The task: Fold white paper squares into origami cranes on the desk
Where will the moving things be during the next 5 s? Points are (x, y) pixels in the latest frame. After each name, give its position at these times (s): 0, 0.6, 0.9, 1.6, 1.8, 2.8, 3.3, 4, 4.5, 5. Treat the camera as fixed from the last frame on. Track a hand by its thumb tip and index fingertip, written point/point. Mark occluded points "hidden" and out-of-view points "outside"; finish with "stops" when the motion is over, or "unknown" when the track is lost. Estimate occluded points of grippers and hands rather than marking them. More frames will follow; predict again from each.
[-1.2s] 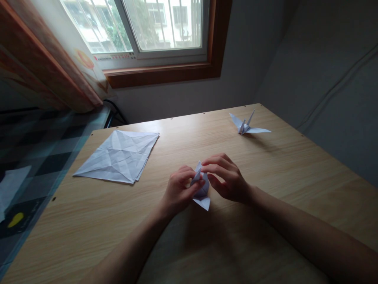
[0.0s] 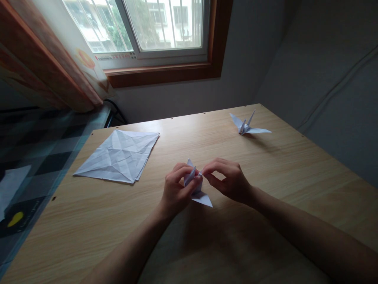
white origami crane: (196, 184) (198, 183) (197, 183) (192, 164) (194, 163) (194, 170) (195, 167) (238, 134) stops
left hand: (200, 176)/(199, 178) (203, 179)/(198, 173) (192, 169)/(198, 166) (177, 159)/(173, 153) (175, 159)/(171, 155) (181, 163)/(174, 153) (176, 161)/(171, 155) (175, 160)/(169, 155) (170, 156)/(164, 152) (150, 159)/(142, 158)
right hand: (206, 173)/(204, 179) (205, 173)/(206, 176) (206, 171)/(206, 176) (208, 159)/(213, 170) (209, 158)/(215, 166) (206, 176)/(210, 181) (208, 171)/(210, 177) (250, 132)/(249, 144) (252, 138)/(260, 133) (252, 142)/(257, 135)

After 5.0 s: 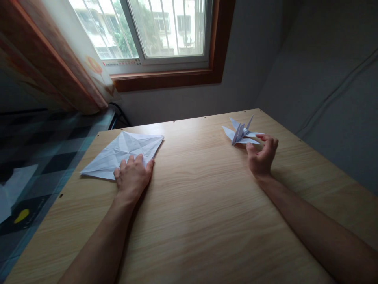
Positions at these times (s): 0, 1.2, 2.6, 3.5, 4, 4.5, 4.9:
creased white paper square: (125, 155) (204, 186) (204, 192) (210, 148) (204, 182) (199, 178) (197, 174)
left hand: (153, 160)/(144, 159) (182, 183)/(186, 172) (188, 198)/(182, 165) (179, 176)/(153, 147) (181, 189)/(184, 185) (176, 177)/(170, 156) (174, 174)/(170, 157)
right hand: (250, 145)/(256, 139) (217, 176)/(213, 165) (215, 172)/(213, 155) (224, 178)/(227, 177) (224, 189)/(226, 187) (227, 202)/(217, 179) (218, 175)/(219, 168)

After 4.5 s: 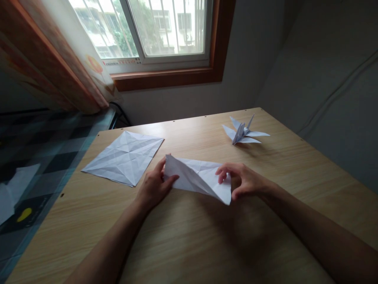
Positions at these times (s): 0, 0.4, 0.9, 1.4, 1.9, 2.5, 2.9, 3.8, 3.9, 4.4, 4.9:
creased white paper square: (199, 177) (197, 173) (196, 175) (196, 175) (194, 174) (193, 170) (193, 170) (192, 169) (191, 169) (193, 170) (189, 161)
left hand: (176, 176)/(170, 155) (174, 173)/(170, 156) (195, 192)/(201, 171) (195, 191)/(199, 173) (188, 189)/(201, 185) (194, 185)/(190, 190) (194, 189)/(203, 180) (195, 190)/(201, 182) (195, 189)/(200, 180) (193, 186)/(197, 182) (190, 175)/(188, 175)
right hand: (227, 201)/(217, 178) (218, 174)/(220, 167) (205, 196)/(200, 171) (213, 194)/(211, 188) (210, 190)/(209, 196) (214, 179)/(211, 175) (213, 179)/(208, 172) (209, 182)/(199, 169) (208, 182)/(199, 168) (226, 174)/(215, 166) (228, 170)/(219, 153)

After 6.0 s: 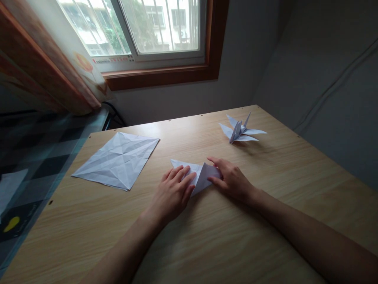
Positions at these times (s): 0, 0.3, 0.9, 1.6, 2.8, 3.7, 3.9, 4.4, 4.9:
creased white paper square: (197, 175) (196, 175) (197, 178) (195, 163) (195, 167) (205, 177) (210, 174) (201, 179) (198, 181)
left hand: (193, 186)/(195, 174) (195, 190)/(199, 174) (201, 200)/(201, 178) (188, 177)/(183, 168) (187, 174)/(180, 170) (183, 171)/(177, 185) (193, 180)/(185, 166) (212, 205)/(194, 161) unknown
right hand: (210, 178)/(206, 161) (208, 179)/(203, 171) (226, 175)/(226, 180) (221, 176)/(217, 150) (204, 195)/(200, 183) (207, 172)/(207, 176) (209, 170)/(211, 173) (201, 201)/(199, 172) (200, 191)/(198, 171)

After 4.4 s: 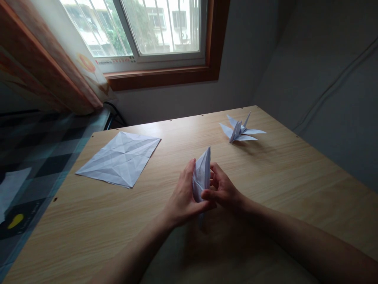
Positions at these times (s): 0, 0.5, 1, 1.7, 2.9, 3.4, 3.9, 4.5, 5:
creased white paper square: (202, 177) (199, 179) (208, 178) (205, 189) (204, 180) (194, 171) stops
right hand: (202, 198)/(200, 171) (201, 188)/(199, 169) (202, 182)/(216, 153) (216, 185)/(207, 185) (219, 196)/(214, 163) (210, 188)/(201, 173) (210, 182)/(209, 180) (209, 182)/(211, 181) (209, 179)/(210, 180)

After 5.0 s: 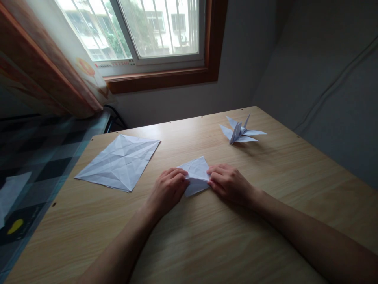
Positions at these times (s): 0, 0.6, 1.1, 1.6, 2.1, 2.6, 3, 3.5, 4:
creased white paper square: (196, 175) (195, 175) (198, 177) (200, 179) stops
left hand: (187, 181)/(187, 186) (188, 184)/(195, 184) (191, 188)/(194, 181) (193, 196)/(198, 183) (198, 197)/(200, 184) (196, 199)/(203, 181) (199, 200)/(201, 181) (202, 203)/(195, 167) (202, 201)/(190, 191)
right hand: (210, 181)/(210, 183) (210, 186)/(202, 184) (206, 208)/(196, 203) (213, 181)/(207, 183) (205, 182)/(203, 170) (208, 183)/(205, 184) (211, 178)/(207, 177) (214, 183)/(200, 174) (216, 193)/(211, 184)

